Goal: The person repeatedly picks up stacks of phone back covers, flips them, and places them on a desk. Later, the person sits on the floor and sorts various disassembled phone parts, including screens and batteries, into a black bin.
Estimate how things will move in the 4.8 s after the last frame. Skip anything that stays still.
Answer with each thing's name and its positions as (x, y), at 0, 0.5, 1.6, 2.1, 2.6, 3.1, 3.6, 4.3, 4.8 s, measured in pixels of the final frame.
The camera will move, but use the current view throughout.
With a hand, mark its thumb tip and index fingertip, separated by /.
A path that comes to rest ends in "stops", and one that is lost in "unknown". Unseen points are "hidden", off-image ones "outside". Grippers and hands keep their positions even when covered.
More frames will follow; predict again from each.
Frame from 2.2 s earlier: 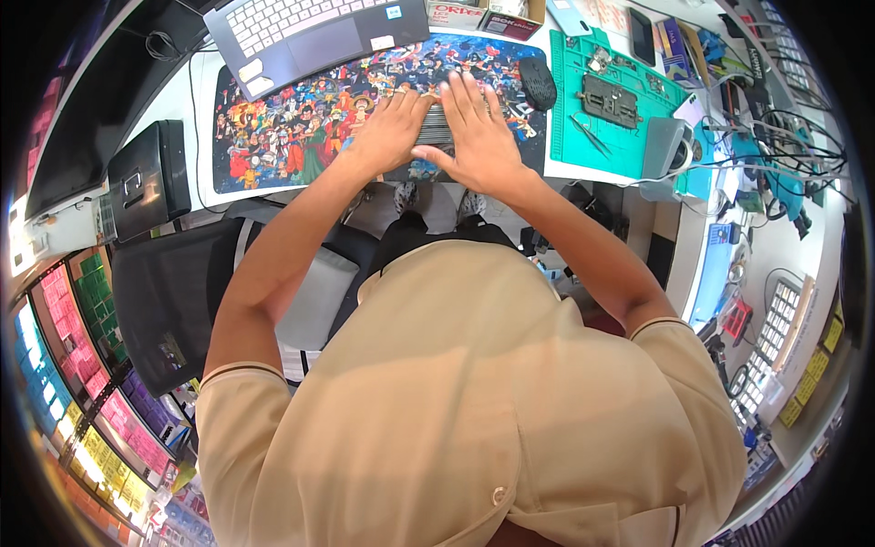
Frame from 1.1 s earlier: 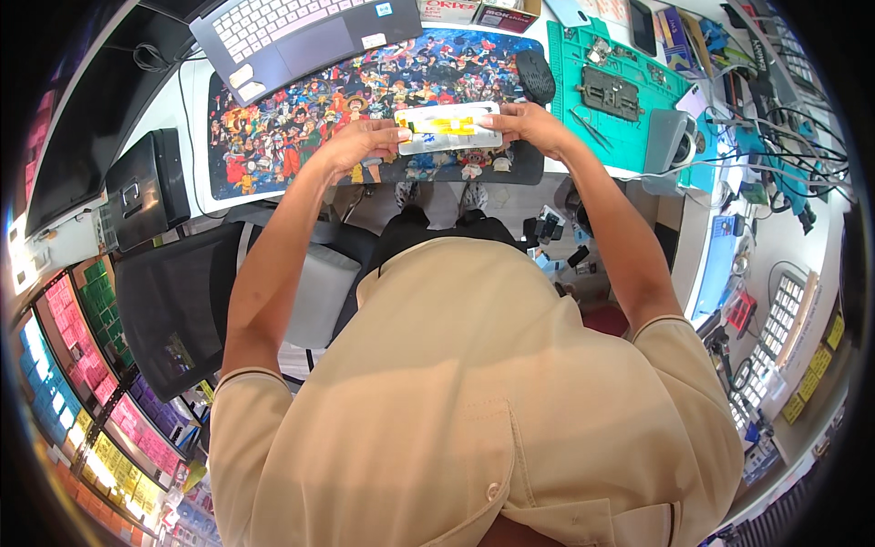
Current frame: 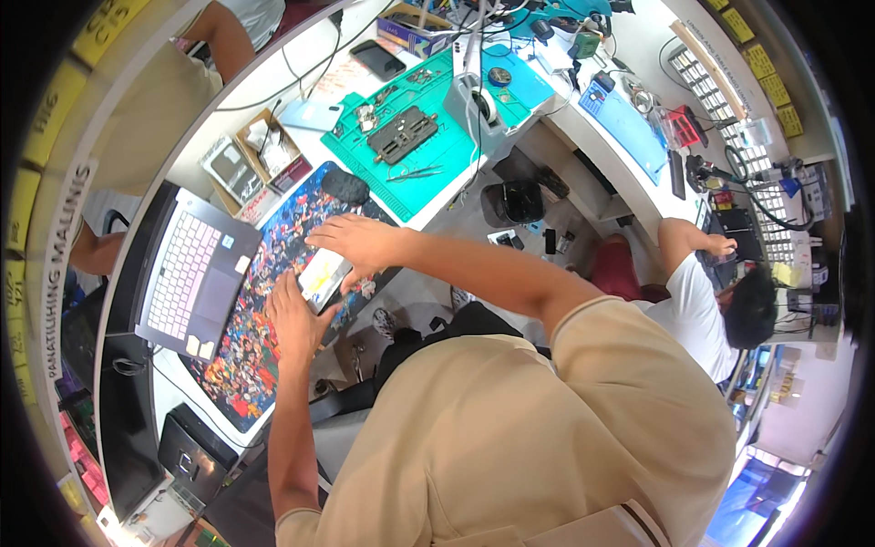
strip of clear tape: hidden hidden (600, 276) (539, 313) (475, 348) (481, 394) (487, 397) (497, 390) (497, 389)
left hand: (329, 306)/(292, 270) (463, 287)/(446, 265) (498, 135)/(494, 135) (454, 150)/(452, 148) (220, 270)/(222, 268) (274, 280)/(277, 276) (286, 274)/(287, 276) (318, 305)/(288, 272) (332, 317)/(283, 268)
right hand: (342, 282)/(314, 243) (497, 126)/(493, 132) (672, 391)/(673, 385) (643, 358)/(645, 355) (506, 355)/(510, 350) (517, 398)/(523, 393) (514, 405)/(518, 402) (513, 394)/(518, 389) (514, 383)/(519, 378)

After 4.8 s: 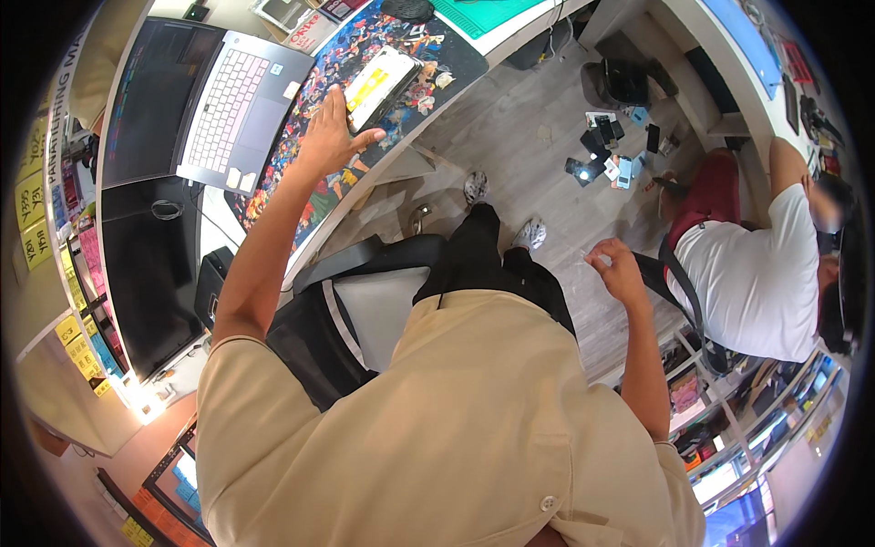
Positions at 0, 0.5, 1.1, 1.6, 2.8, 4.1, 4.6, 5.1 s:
stack of phone screens: (380, 88) (388, 74) (382, 88) (378, 88) (410, 88) (773, 284) (749, 125) (667, 69)
strip of clear tape: (567, 256) (562, 252) (565, 247) (557, 241) (635, 226) (570, 228) (604, 285) (705, 246)
left hand: (382, 138)/(333, 88) (401, 100)/(358, 66) (394, 79)/(366, 77) (388, 81)/(372, 78) (383, 55)/(425, 67) (824, 238)/(818, 262) (791, 103)/(770, 92) (666, 31)/(668, 31)
right hand: (589, 261)/(595, 258) (583, 267)/(588, 265) (583, 263)/(587, 260) (584, 263)/(587, 261) (677, 259)/(678, 262) (486, 228)/(482, 215) (439, 433)/(419, 408) unknown

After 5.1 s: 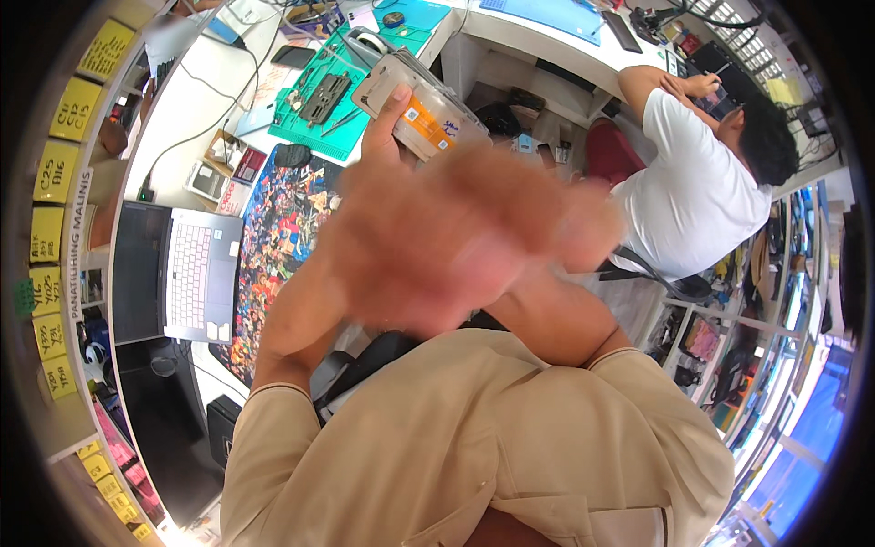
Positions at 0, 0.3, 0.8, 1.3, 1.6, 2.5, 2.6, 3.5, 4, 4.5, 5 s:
stack of phone screens: (424, 112) (409, 167) (403, 202) (369, 215) (345, 225) (323, 232) (322, 232) (348, 223) (339, 230) (354, 231) (390, 218)
strip of clear tape: (454, 200) (469, 145) (425, 180) (386, 193) (357, 202) (380, 229) (384, 228) (353, 292) (416, 234) (435, 243) (434, 264)
left hand: (401, 92)/(420, 84) (375, 147)/(395, 140) (342, 193)/(383, 173) (315, 195)/(339, 181) (295, 199)/(317, 189) (281, 206)/(298, 198) (283, 206)/(301, 198) (333, 198)/(348, 191) (317, 205)/(335, 197) (305, 201)/(329, 190) (330, 181)/(367, 164)
right hand: (585, 213)/(529, 260) (645, 86)/(634, 105) (561, 62)/(548, 52) (487, 164)/(431, 154) (439, 260)/(413, 233) (437, 239)/(445, 242) (442, 240)/(452, 241) (400, 317)/(414, 302) (460, 199)/(488, 192) (460, 220)/(479, 219) (425, 248)/(417, 254)

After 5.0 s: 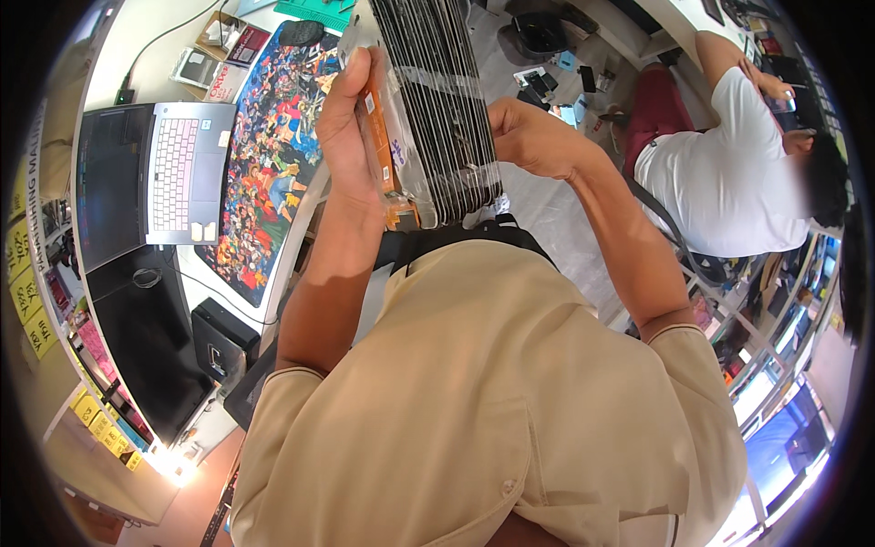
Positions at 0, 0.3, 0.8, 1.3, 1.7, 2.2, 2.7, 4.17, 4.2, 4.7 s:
stack of phone screens: (424, 112) (438, 104) (489, 68) outside outside outside outside (242, 33) (246, 35) (294, 80)
strip of clear tape: (468, 178) (496, 172) (562, 113) outside (431, 13) outside outside hidden hidden hidden
left hand: (345, 56)/(401, 39) (366, 41)/(408, 39) outside unknown
right hand: (461, 156)/(448, 161) (471, 157)/(444, 156) (465, 134)/(410, 123) (447, 71)/outside (428, 52)/(435, 46) (409, 48)/outside (366, 29)/(368, 33) (284, 51)/(322, 2) (286, 52)/(316, 8) (332, 72)/(315, 56)

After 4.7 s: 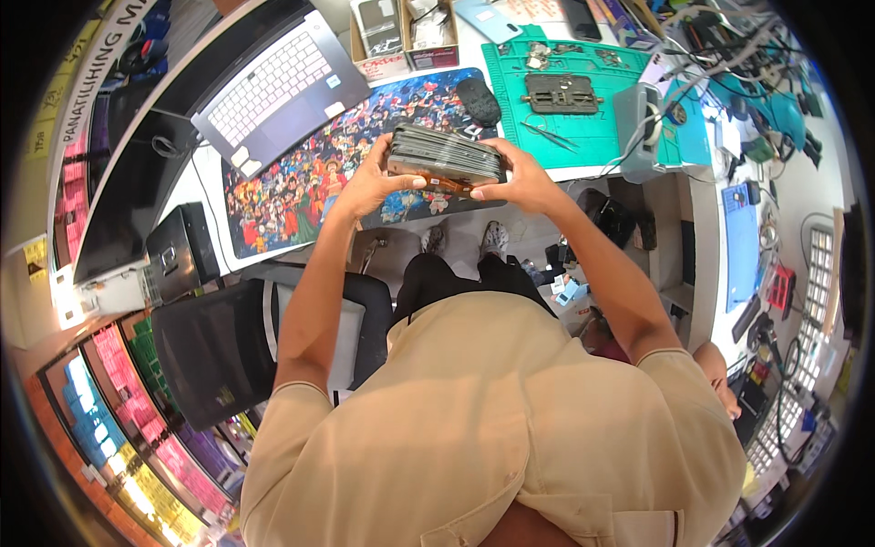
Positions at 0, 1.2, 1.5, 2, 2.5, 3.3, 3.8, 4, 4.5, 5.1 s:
stack of phone screens: (443, 157) (444, 164) (455, 164) (455, 165) (426, 156) (414, 148) (417, 149) (419, 147) (417, 162) (392, 171)
left hand: (424, 181)/(406, 136) (436, 185)/(436, 146) (452, 191)/(454, 143) (446, 190)/(449, 137) (399, 179)/(398, 143) (375, 131)/(406, 112) (367, 151)/(377, 116) (424, 190)/(407, 138) (395, 186)/(394, 144) (397, 197)/(388, 146)
right hand: (475, 194)/(475, 149) (451, 202)/(449, 134) (469, 195)/(471, 146) (467, 192)/(468, 136) (451, 186)/(447, 137) (441, 119)/(427, 95) (430, 130)/(427, 90) (424, 175)/(413, 115) (452, 182)/(460, 132) (400, 216)/(396, 157)

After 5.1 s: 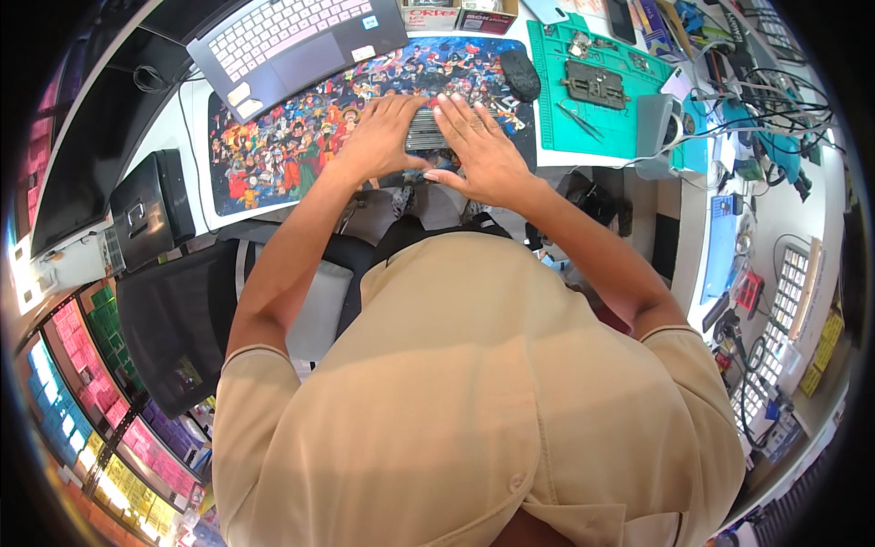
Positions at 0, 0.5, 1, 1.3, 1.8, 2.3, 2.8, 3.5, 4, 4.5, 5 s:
stack of phone screens: (431, 129) (438, 129) (440, 130) (440, 130) (445, 129) stops
strip of clear tape: hidden hidden hidden hidden hidden hidden hidden (661, 149) (685, 251) (634, 299) (616, 282)
left hand: (421, 157)/(422, 102) (417, 153)/(415, 98) (411, 154)/(409, 104) (413, 153)/(410, 97) (419, 163)/(418, 112) (427, 145)/(430, 102) (426, 152)/(423, 93) (605, 211)/(605, 202) (669, 171)/(652, 171) (663, 170)/(655, 168) (644, 172)/(637, 172)
right hand: (431, 177)/(436, 115) (456, 157)/(458, 97) (465, 150)/(464, 100) (469, 156)/(467, 101) (469, 156)/(472, 95) (475, 149)/(475, 103) (522, 143)/(528, 123) (667, 153)/(656, 152) (672, 334)/(665, 334) (594, 423)/(594, 425) (586, 389)/(585, 388)

